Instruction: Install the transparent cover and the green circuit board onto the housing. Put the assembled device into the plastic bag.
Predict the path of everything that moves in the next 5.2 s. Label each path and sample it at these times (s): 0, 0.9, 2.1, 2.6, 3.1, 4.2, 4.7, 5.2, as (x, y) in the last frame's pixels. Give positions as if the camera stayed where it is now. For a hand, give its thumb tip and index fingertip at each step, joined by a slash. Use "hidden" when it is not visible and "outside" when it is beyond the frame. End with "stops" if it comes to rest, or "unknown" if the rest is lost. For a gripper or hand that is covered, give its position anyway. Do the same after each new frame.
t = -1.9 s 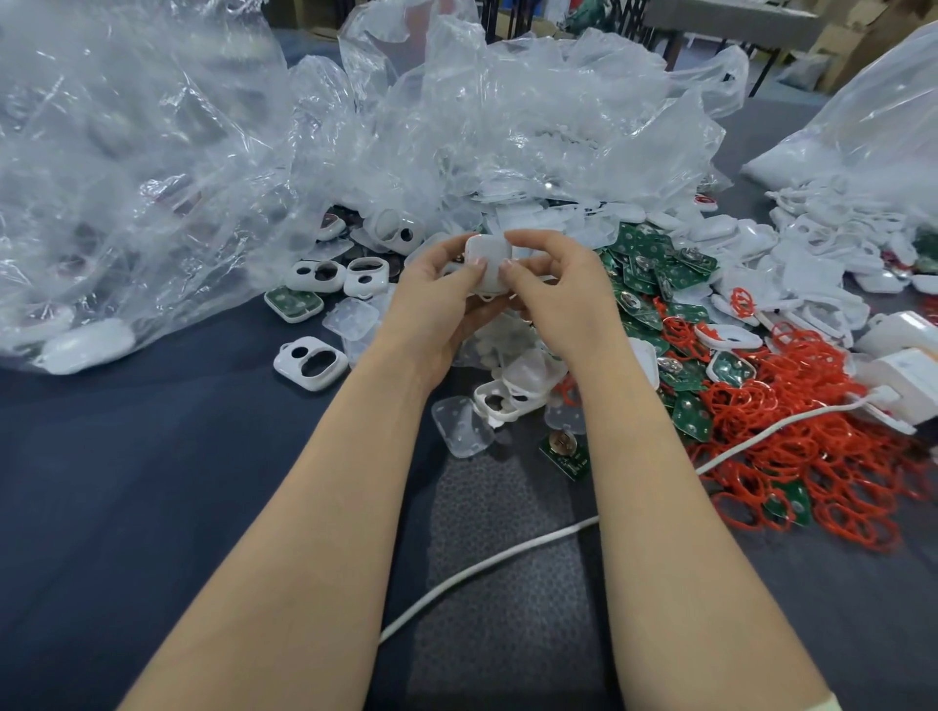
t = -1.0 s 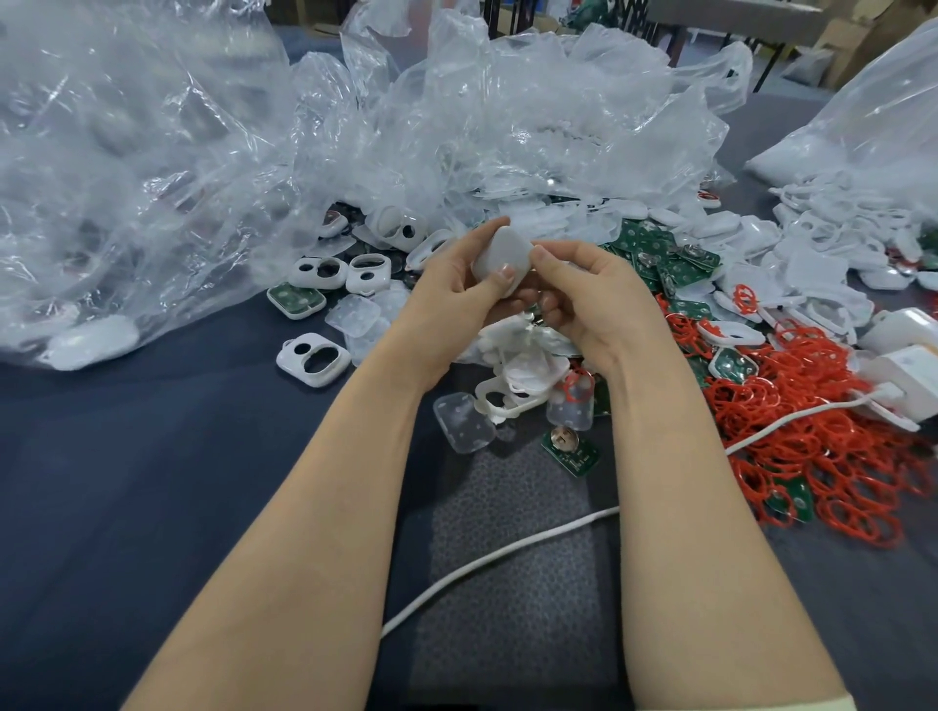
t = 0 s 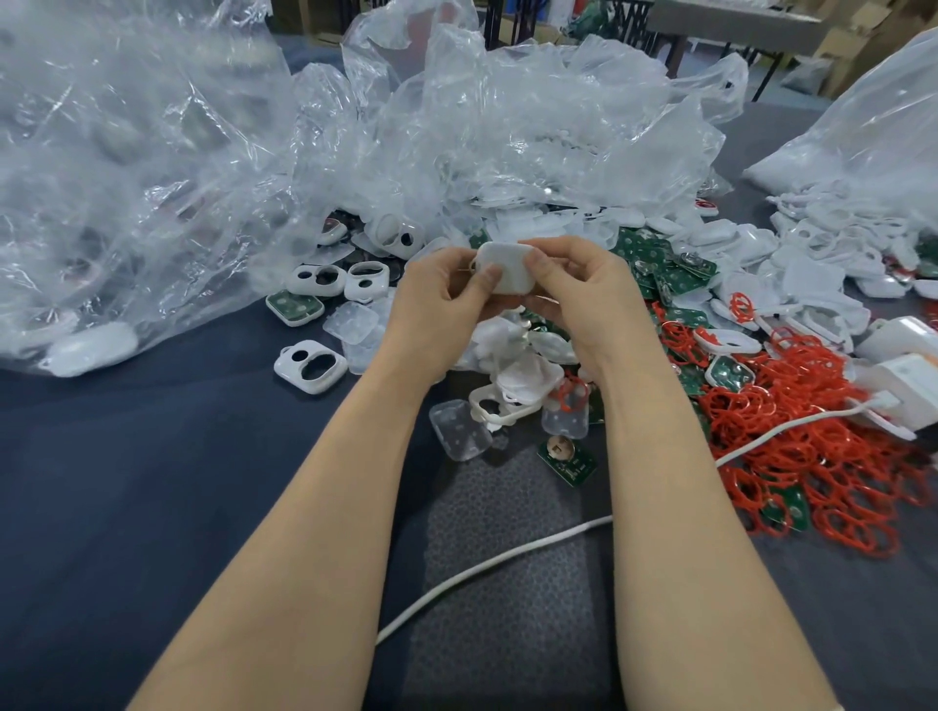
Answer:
assembled white device: (504, 268) (491, 255) (505, 252) (496, 250) (484, 214) (111, 255) (77, 152) (208, 38)
clear plastic bag: (150, 186) (150, 186) (150, 186) (150, 186) (150, 186) (49, 203) (48, 228) (38, 201)
left hand: (491, 272)/(499, 268) (470, 238)/(485, 252) (495, 260)/(493, 265) (486, 260)/(492, 264) (404, 184)/(403, 162) outside outside outside
right hand: (524, 256)/(517, 249) (522, 258)/(504, 260) (510, 245)/(505, 242) (502, 251)/(496, 238) (475, 205)/(478, 208) (81, 267)/(91, 273) (50, 139)/(80, 147) (181, 24)/(177, 43)

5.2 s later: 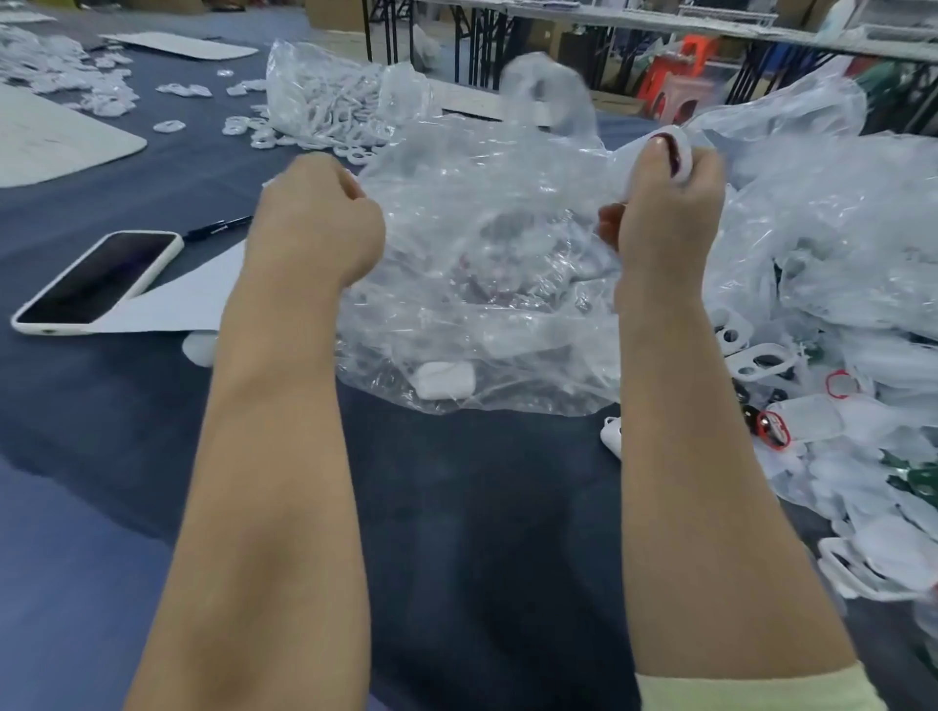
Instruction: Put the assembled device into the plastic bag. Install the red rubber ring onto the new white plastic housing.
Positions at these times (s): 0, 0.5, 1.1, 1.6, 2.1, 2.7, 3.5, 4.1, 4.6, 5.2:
assembled white device: (668, 155) (641, 190) (610, 227) (590, 209) (534, 260) hidden hidden hidden hidden hidden
clear plastic bag: (491, 264) (464, 235) (492, 247) (499, 247) (500, 240) (521, 237) (613, 277) stops
white plastic housing: (690, 371) (690, 371) (690, 371) (690, 371) (690, 371) (690, 371) (679, 347) (903, 426) (863, 397) (822, 375)
red rubber ring: hidden hidden hidden hidden hidden hidden hidden hidden outside (887, 376)
left hand: (343, 194)/(348, 184) (578, 119)/(585, 151) (456, 328)/(434, 275) (464, 316)/(444, 303) (432, 307)/(410, 286) (512, 232)/(514, 225) (649, 318)/(651, 301) (906, 413)/(883, 407) (853, 388)/(863, 394) (805, 358)/(827, 365)
right hand: (649, 142)/(640, 157) (463, 289)/(466, 313) (585, 213)/(587, 229) (567, 203)/(565, 217) (526, 257)/(528, 271) (694, 244)/(674, 235) (709, 328)/(698, 330) outside outside (889, 393)/(880, 385)

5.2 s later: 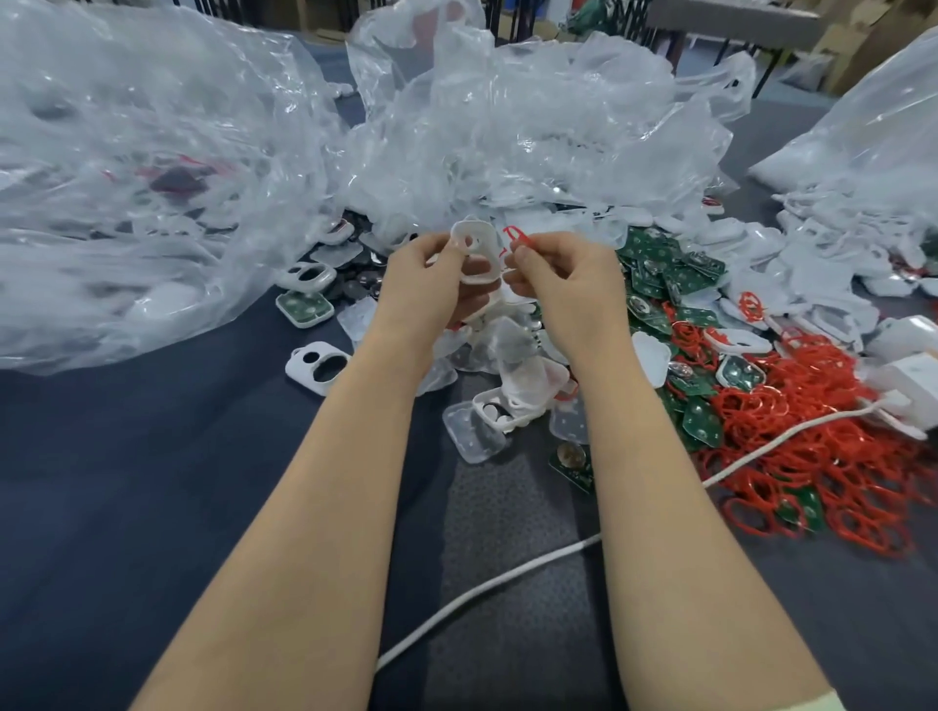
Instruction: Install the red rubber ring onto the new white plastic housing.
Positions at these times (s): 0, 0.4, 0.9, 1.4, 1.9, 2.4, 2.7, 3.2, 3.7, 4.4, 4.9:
white plastic housing: (475, 252) (473, 252) (476, 256) (491, 276) (500, 271) (509, 269) (510, 263) (517, 263) (515, 263) (515, 259) (516, 269)
red rubber ring: (514, 239) (530, 243) (538, 266) (530, 265) (516, 254) (520, 259) (533, 254) (527, 254) (521, 254) stops
left hand: (455, 240)/(476, 242) (458, 244)/(477, 243) (465, 262)/(473, 244) (460, 261)/(489, 250) (478, 247)/(477, 212) (490, 263)/(498, 246) (504, 255)/(511, 236) (532, 247)/(528, 224) (499, 245)/(505, 232) (514, 257)/(507, 238) (500, 256)/(506, 242)
right hand: (521, 253)/(512, 248) (537, 250)/(539, 253) (544, 274)/(532, 262) (543, 253)/(535, 249) (528, 251)/(527, 251) (527, 246)/(523, 244) (544, 238)/(532, 227) (538, 254)/(527, 260) (543, 243)/(535, 244) (544, 237)/(541, 240) (528, 249)/(513, 244)

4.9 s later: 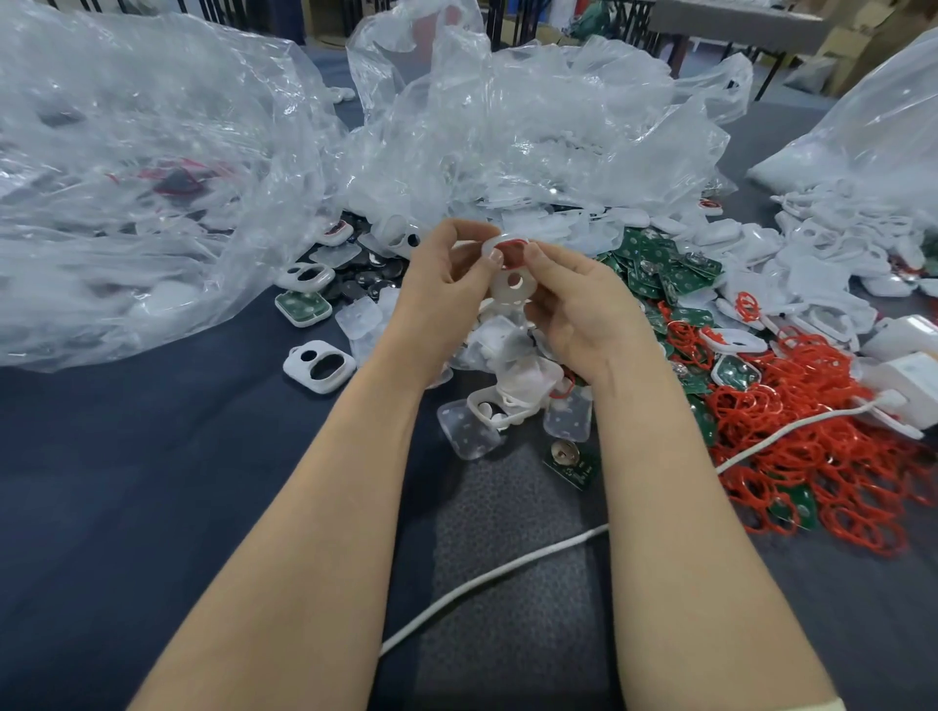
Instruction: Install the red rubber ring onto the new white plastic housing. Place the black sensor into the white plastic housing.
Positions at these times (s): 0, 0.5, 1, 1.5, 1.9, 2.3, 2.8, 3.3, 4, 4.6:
white plastic housing: (509, 268) (507, 271) (504, 257) (441, 226) (297, 222) (336, 223) (486, 262) (484, 258) (502, 260) (502, 263)
red rubber ring: (511, 249) (507, 252) (507, 241) (449, 216) (287, 213) (329, 213) (489, 254) (481, 250) hidden hidden
black oval sensor: hidden hidden hidden hidden hidden hidden (526, 229) (505, 241) (497, 250) (496, 254)
left hand: (494, 256)/(500, 242) (505, 260)/(504, 238) (488, 239)/(487, 224) (440, 226)/(457, 225) (283, 221)/(290, 213) (329, 225)/(331, 215) (474, 260)/(480, 243) (476, 260)/(476, 245) (493, 258)/(500, 251) (490, 266)/(498, 252)
right hand: (522, 249)/(507, 244) (518, 251)/(510, 256) (513, 240)/(515, 240) (451, 269)/(431, 229) (373, 279)/(368, 277) (390, 261)/(387, 263) (528, 242)/(537, 204) (519, 235)/(524, 233) (504, 249)/(506, 249) (507, 252)/(508, 254)

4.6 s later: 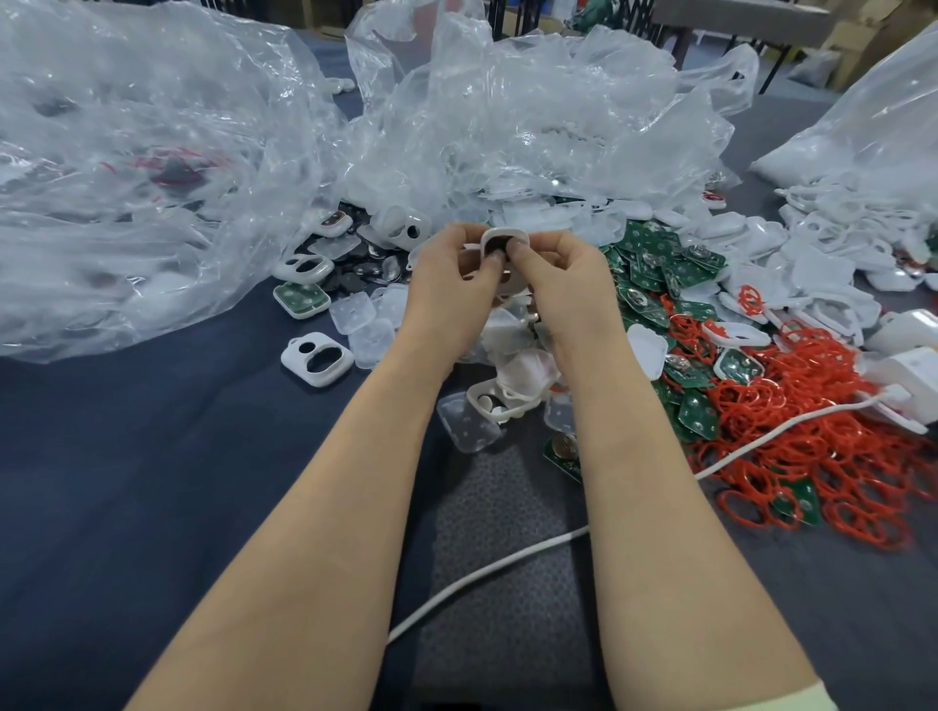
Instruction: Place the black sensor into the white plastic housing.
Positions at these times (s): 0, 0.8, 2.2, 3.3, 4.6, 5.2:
white plastic housing: (504, 254) (503, 222) (315, 191) (354, 205) (476, 249) (473, 243)
black oval sensor: (498, 245) (503, 219) (307, 178) (344, 196) (473, 240) (469, 231)
left hand: (492, 257)/(500, 243) (497, 235)/(488, 202) (313, 181)/(309, 172) (359, 201)/(351, 193) (469, 246)/(471, 237) (459, 238)/(471, 234)
right hand: (509, 243)/(510, 245) (521, 235)/(519, 220) (369, 357)/(383, 324) (498, 284)/(497, 283) (506, 260)/(512, 238) (524, 236)/(532, 234)

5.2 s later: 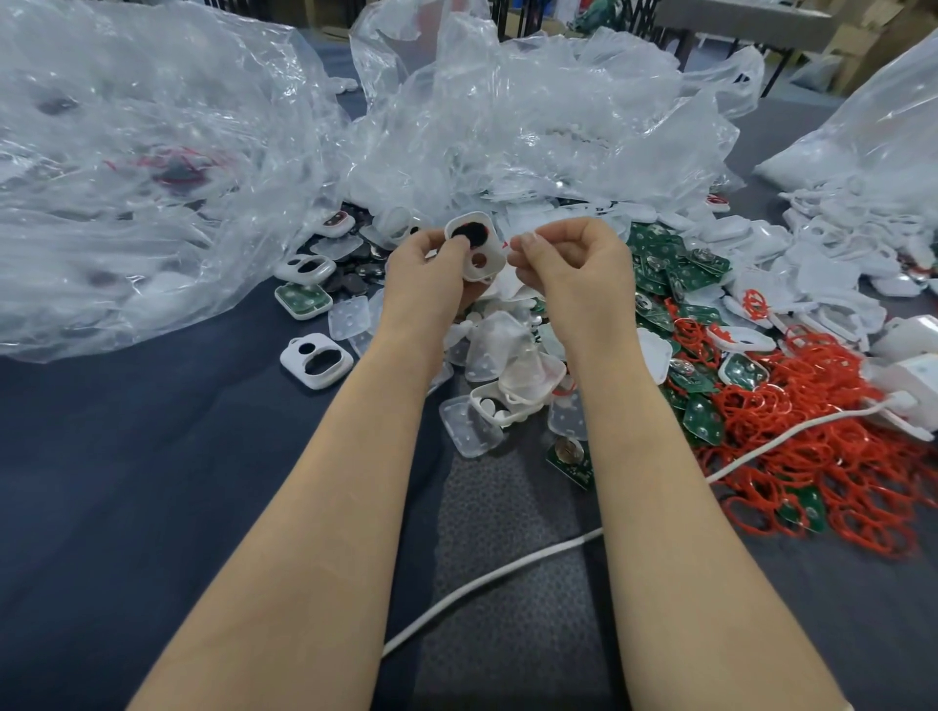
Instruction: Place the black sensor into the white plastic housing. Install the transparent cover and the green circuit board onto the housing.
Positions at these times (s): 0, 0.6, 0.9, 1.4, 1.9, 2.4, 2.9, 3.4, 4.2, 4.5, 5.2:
white plastic housing: (475, 245) (472, 243) (472, 242) (480, 239) (495, 235) (501, 232) (497, 236) (420, 234) (480, 257) stops
black oval sensor: (471, 233) (468, 231) (468, 231) (478, 227) (495, 224) (498, 224) (496, 230) (414, 226) (477, 249) stops
small translucent button: (516, 242) (510, 242) (519, 244) (499, 246) (498, 248) hidden hidden hidden hidden hidden hidden
transparent square cover: hidden hidden hidden hidden hidden hidden hidden hidden (539, 230) (530, 248) (529, 239)
left hand: (461, 240)/(473, 235) (458, 241)/(469, 230) (457, 239)/(466, 230) (464, 238)/(476, 230) (481, 238)/(492, 224) (497, 249)/(495, 225) (493, 246)/(493, 232) (431, 243)/(426, 229) (480, 253)/(487, 254) (467, 251)/(489, 253) (491, 270)/(488, 254)
right hand: (526, 239)/(535, 237) (513, 237)/(525, 239) (518, 245)/(532, 233) (506, 246)/(500, 239) (505, 249)/(504, 245) (505, 249)/(522, 244) (507, 250)/(512, 248) (519, 295)/(532, 313) (552, 237)/(560, 230) (554, 237)/(540, 229) (542, 239)/(549, 228)

